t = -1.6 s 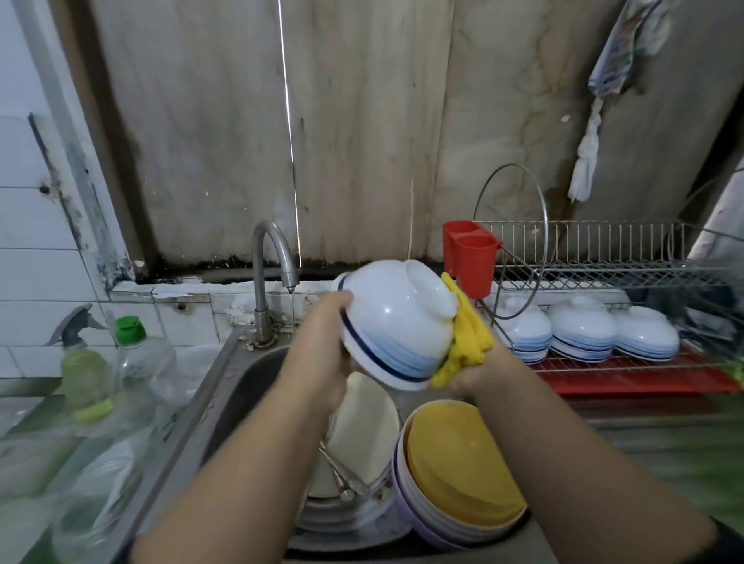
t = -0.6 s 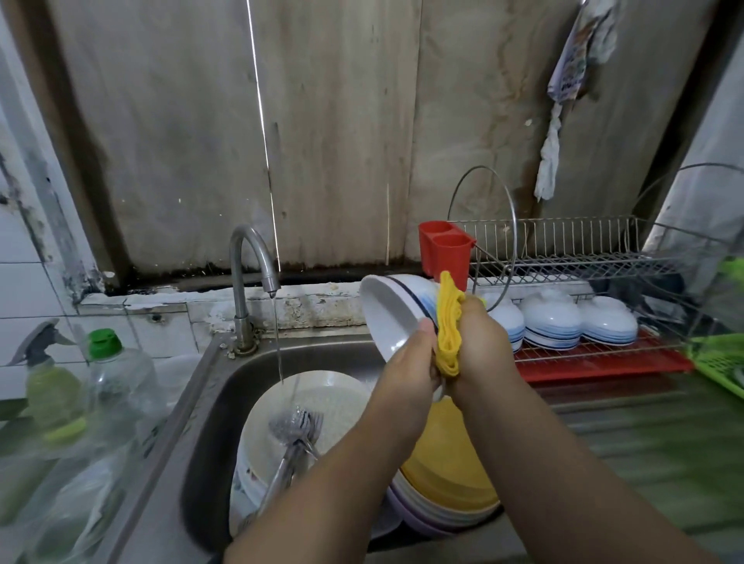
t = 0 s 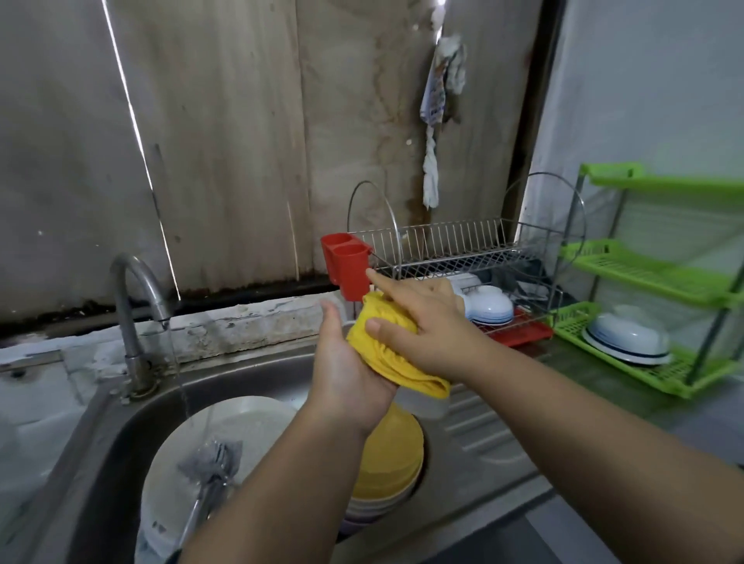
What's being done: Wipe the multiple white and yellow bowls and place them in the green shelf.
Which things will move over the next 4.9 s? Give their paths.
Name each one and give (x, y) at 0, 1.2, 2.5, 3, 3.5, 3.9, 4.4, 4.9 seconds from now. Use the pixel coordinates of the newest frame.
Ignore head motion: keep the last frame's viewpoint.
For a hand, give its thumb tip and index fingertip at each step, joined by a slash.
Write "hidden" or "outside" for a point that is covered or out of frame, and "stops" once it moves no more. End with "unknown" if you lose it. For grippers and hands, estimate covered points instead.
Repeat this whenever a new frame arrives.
white bowl with blue stripes: hidden (605, 307) (635, 318) (643, 318) (645, 324) stops
yellow cloth: (392, 345) (567, 314) (575, 320) (584, 323) (586, 330) (574, 342) (500, 369) (429, 340)
left hand: (334, 291)/(407, 299) (561, 322)/(559, 317) (579, 317)/(564, 316) (587, 319)/(570, 307) (589, 333)/(593, 326) (579, 321)/(594, 314) (494, 328)/(503, 337) (362, 279)/(365, 295)
right hand: (362, 321)/(361, 260) (617, 362)/(602, 296) (642, 343)/(642, 297) (638, 338)/(639, 296) (602, 320)/(596, 307) (572, 315)/(571, 308) (502, 356)/(496, 328) (494, 313)/(480, 312)

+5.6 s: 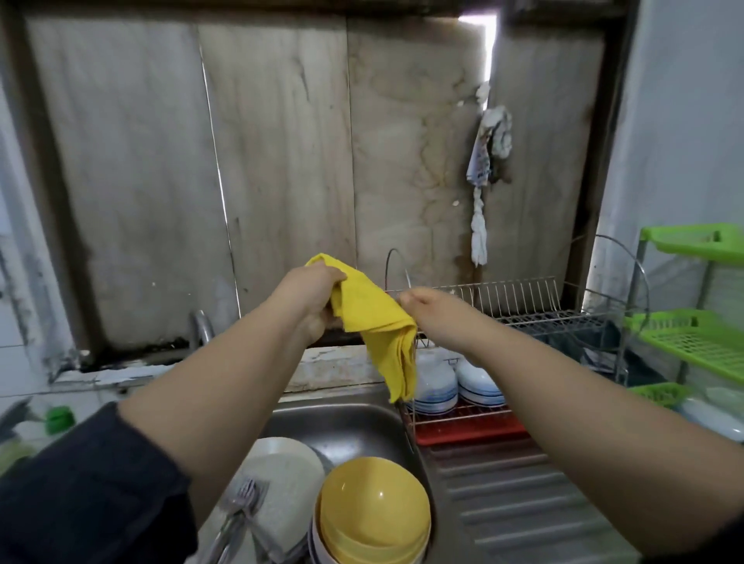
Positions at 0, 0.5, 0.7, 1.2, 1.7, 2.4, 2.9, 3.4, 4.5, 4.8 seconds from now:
yellow cloth: (375, 317) (371, 312) (360, 314) (354, 336) (348, 354) (360, 322) (364, 321) (319, 342) (327, 429) (309, 448)
left hand: (342, 274)/(341, 272) (333, 263)/(332, 243) (351, 270)/(351, 253) (335, 266)/(333, 269) (338, 279)/(330, 280) (311, 288)/(303, 280) (338, 251)/(316, 262) (314, 296)/(315, 306) (280, 410)/(299, 395) (270, 404)/(315, 395)
right hand: (399, 291)/(383, 296) (372, 274)/(351, 261) (368, 260)/(355, 265) (378, 283)/(374, 279) (340, 281)/(337, 295) (371, 240)/(364, 256) (345, 215)/(331, 212) (358, 326)/(352, 341) (340, 378)/(332, 376) (281, 395)/(275, 394)

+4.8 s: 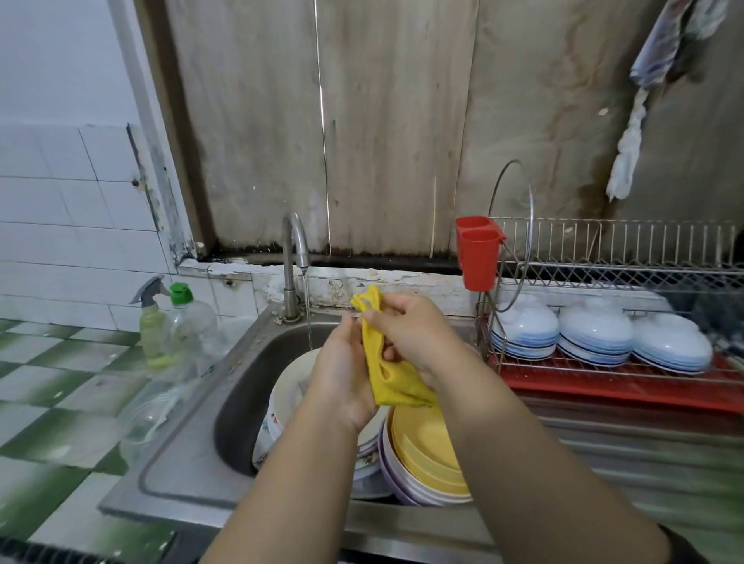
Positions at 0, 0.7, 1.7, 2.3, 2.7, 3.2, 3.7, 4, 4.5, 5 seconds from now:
yellow cloth: (389, 363) (445, 360) (474, 447) (473, 450) (480, 447) (497, 418) (428, 378) (415, 357) (459, 315) (466, 316)
yellow bowl: (435, 440) (435, 440) (434, 425) (442, 418) (447, 410) (454, 382) (447, 354) (455, 341) (470, 327) (468, 291)
left hand: (355, 313)/(402, 312) (405, 338)/(419, 342) (397, 423)/(398, 390) (404, 425)/(403, 382) (421, 411)/(418, 368) (440, 352)/(422, 339) (426, 284)/(418, 292) (415, 279)/(430, 297) (435, 272)/(444, 284) (424, 237)/(431, 245)
right hand: (367, 306)/(360, 304) (454, 343)/(449, 336) (493, 438)/(495, 417) (493, 440)/(492, 421) (505, 437)/(503, 423) (538, 405)/(534, 403) (431, 384)/(417, 372) (413, 357)/(393, 350) (467, 339)/(455, 329) (488, 357)/(450, 332)

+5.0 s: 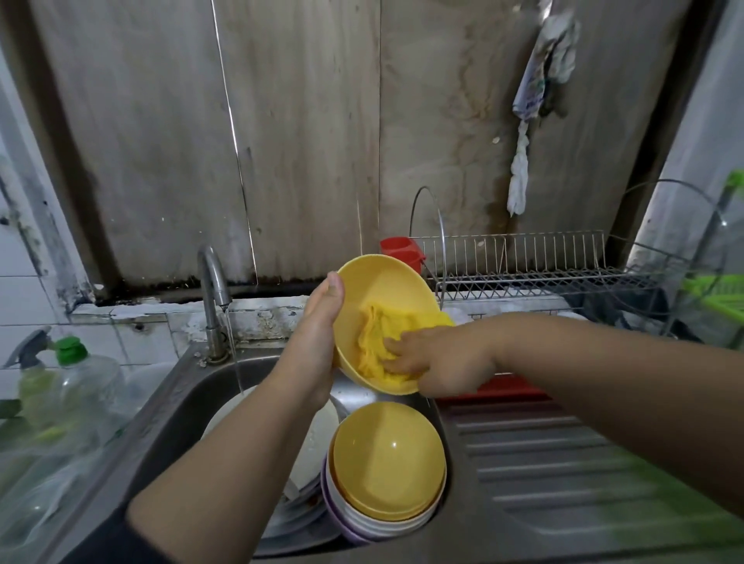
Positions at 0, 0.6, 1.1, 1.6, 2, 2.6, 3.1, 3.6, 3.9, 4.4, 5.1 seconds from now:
yellow cloth: (394, 340) (381, 347) (398, 338) (393, 338) (380, 335) (410, 332) (421, 350) (373, 333) (381, 337) (346, 340) (342, 343)
yellow bowl: (386, 323) (396, 304) (382, 309) (391, 284) (385, 285) (374, 320) (332, 343) (319, 355) (317, 350) (324, 332) (324, 386)
left hand: (342, 270)/(354, 273) (367, 278)/(359, 281) (344, 260)/(345, 271) (372, 271)/(343, 267) (358, 266)/(336, 266) (302, 300)/(317, 305) (264, 317)/(295, 310) (276, 313)/(286, 313) (281, 308)/(281, 311) (291, 289)/(312, 298) (302, 267)/(332, 313)
right hand: (417, 379)/(381, 357) (380, 377)/(351, 352) (426, 348)/(379, 344) (369, 357)/(350, 338) (366, 356)/(355, 352) (390, 279)/(381, 288) (414, 318)/(400, 328) (375, 336)/(359, 353) (374, 336)/(369, 353) (328, 337)/(334, 279) (317, 284)/(318, 296)

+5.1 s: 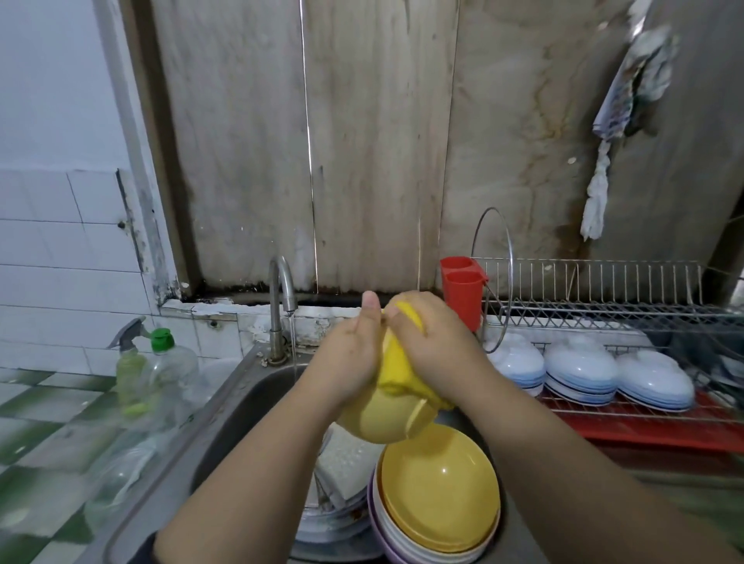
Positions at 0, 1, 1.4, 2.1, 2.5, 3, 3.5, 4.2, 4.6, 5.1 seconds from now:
yellow cloth: (403, 361) (462, 353) (459, 365) (489, 371) (464, 375) (516, 352) (678, 355) outside outside outside
yellow bowl: (384, 401) (419, 309) (418, 310) (436, 337) (441, 343) (588, 373) outside outside outside outside
left hand: (372, 283)/(395, 329) (387, 278)/(386, 271) (378, 286)/(386, 287) (455, 369)/(476, 367) (398, 306)/(503, 331) (513, 323)/(539, 321) (637, 322)/(657, 319) outside outside outside
right hand: (383, 301)/(382, 311) (469, 299)/(425, 305) (469, 306)/(420, 317) (467, 319)/(472, 331) (453, 322)/(461, 292) (505, 418)/(510, 287) (737, 439)/outside outside outside outside

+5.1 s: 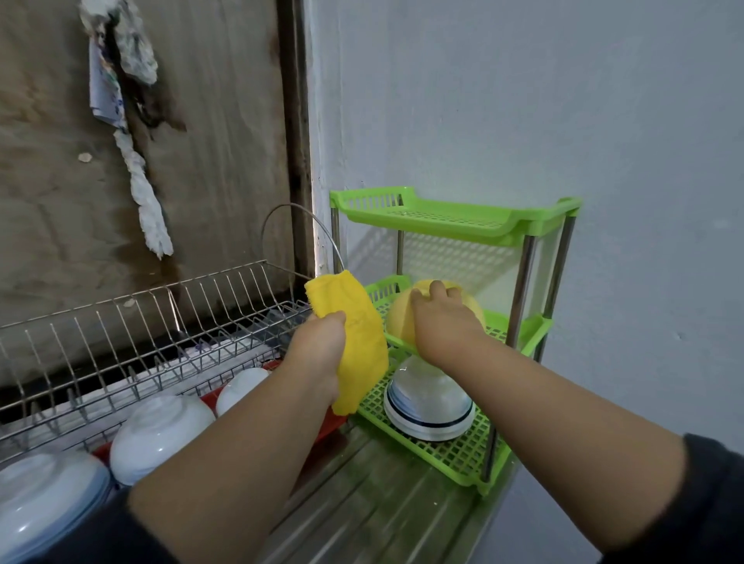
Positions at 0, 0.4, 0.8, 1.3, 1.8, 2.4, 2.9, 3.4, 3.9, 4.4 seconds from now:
yellow cloth: (353, 337) (358, 330) (306, 385) outside outside outside outside outside outside outside
left hand: (339, 310)/(330, 312) (341, 307)/(356, 310) (287, 355)/(319, 349) outside/(68, 502) outside outside outside outside outside outside
right hand: (425, 336)/(419, 285) (388, 299)/(383, 290) (330, 361)/(319, 376) outside/(207, 552) outside outside outside outside outside outside

